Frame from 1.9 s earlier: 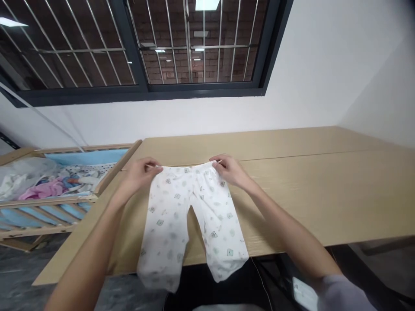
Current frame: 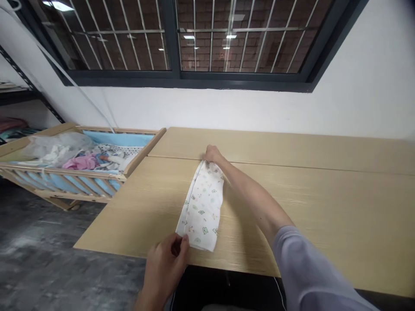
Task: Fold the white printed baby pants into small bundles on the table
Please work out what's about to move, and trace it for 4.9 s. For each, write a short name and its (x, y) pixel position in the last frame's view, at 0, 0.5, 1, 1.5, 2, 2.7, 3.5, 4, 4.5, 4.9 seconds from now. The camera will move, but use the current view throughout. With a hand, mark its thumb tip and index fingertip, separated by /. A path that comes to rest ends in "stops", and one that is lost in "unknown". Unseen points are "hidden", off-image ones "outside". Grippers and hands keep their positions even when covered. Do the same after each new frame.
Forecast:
white printed baby pants: (203, 206) (200, 206) (201, 199) (200, 205) (203, 199) (215, 196) (211, 186) (210, 188) (212, 188) (213, 188)
left hand: (186, 236)/(182, 256) (177, 238)/(171, 253) (199, 266)/(201, 241) (199, 265)/(201, 241) (187, 252)/(193, 233) (204, 199)/(206, 193) (218, 213)/(209, 199) (216, 222)/(209, 206) (199, 209)/(202, 205) (199, 206)/(203, 207)

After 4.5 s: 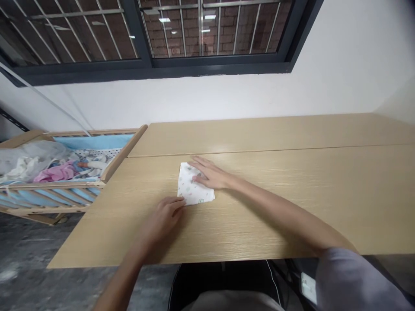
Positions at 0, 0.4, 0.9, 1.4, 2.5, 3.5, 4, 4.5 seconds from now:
white printed baby pants: (195, 184) (196, 184) (199, 179) (199, 174) (202, 173) (204, 181) (204, 178) (203, 182)
left hand: (182, 208)/(187, 202) (182, 205)/(187, 205) (184, 172)/(187, 176) (185, 166)/(185, 166) (208, 186)/(201, 170) (199, 178)/(193, 173) (217, 204)/(210, 192) (214, 206)/(206, 191)
right hand: (193, 179)/(188, 165) (214, 203)/(207, 199) (213, 172)/(209, 174) (210, 161)/(210, 158) (212, 175)/(214, 157) (205, 166)/(208, 159) (202, 197)/(189, 182) (206, 178)/(196, 168)

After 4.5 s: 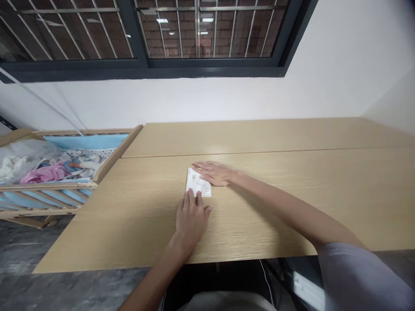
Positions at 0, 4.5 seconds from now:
white printed baby pants: (198, 183) (144, 247)
left hand: (209, 208)/(201, 193) (104, 167)/(98, 161)
right hand: (200, 179)/(191, 169) (200, 199)/(191, 197)

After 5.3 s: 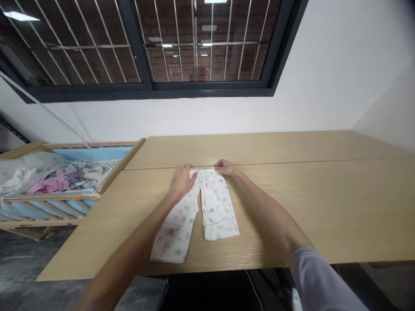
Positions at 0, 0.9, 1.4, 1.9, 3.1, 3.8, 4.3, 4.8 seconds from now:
white printed baby pants: (198, 207) (198, 207) (184, 213) (178, 221) (177, 215) (198, 229) (195, 204) (195, 196)
left hand: (197, 175)/(194, 172) (240, 254)/(241, 254) (193, 247)/(197, 247) (156, 257)/(157, 252) (167, 275)/(168, 254) unknown
right hand: (215, 170)/(216, 168) (215, 170)/(217, 169) (189, 161)/(194, 162) (172, 169)/(175, 166) (176, 216)/(171, 217) (219, 278)/(209, 276) (205, 193)/(201, 190) (198, 172)/(197, 172)

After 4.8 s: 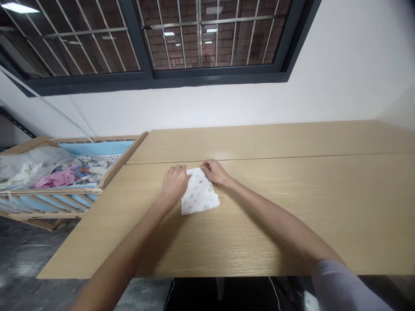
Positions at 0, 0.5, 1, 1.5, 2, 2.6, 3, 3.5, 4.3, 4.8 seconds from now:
white printed baby pants: (199, 193) (196, 189) (197, 194) (202, 190) (203, 183) (199, 178) (202, 180) (203, 180) (207, 186) (205, 185)
left hand: (190, 178)/(187, 174) (204, 228)/(195, 212) (194, 224)/(196, 214) (182, 217)/(195, 214) (189, 176)/(193, 177) (202, 179)/(197, 165) (205, 188)/(197, 172) (205, 193)/(202, 177) (199, 185)/(196, 178) (215, 200)/(211, 194)
right hand: (203, 167)/(202, 168) (187, 205)/(177, 196) (190, 187)/(185, 175) (218, 208)/(210, 205) (213, 174)/(212, 173) (205, 182)/(201, 169) (204, 191)/(205, 172) (209, 193)/(208, 171) (212, 174)/(219, 166) (209, 176)/(203, 168)

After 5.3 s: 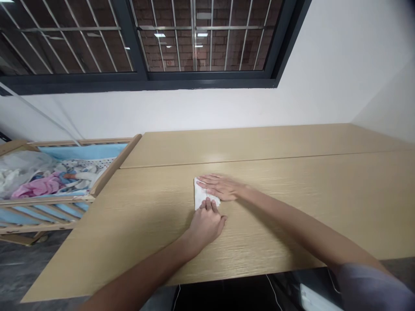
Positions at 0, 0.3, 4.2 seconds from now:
white printed baby pants: (206, 194) (207, 191) (174, 264)
left hand: (225, 217)/(218, 204) (210, 196)/(205, 198) (92, 207)/(76, 195)
right hand: (207, 193)/(196, 184) (209, 174)/(204, 165) (231, 208)/(223, 196)

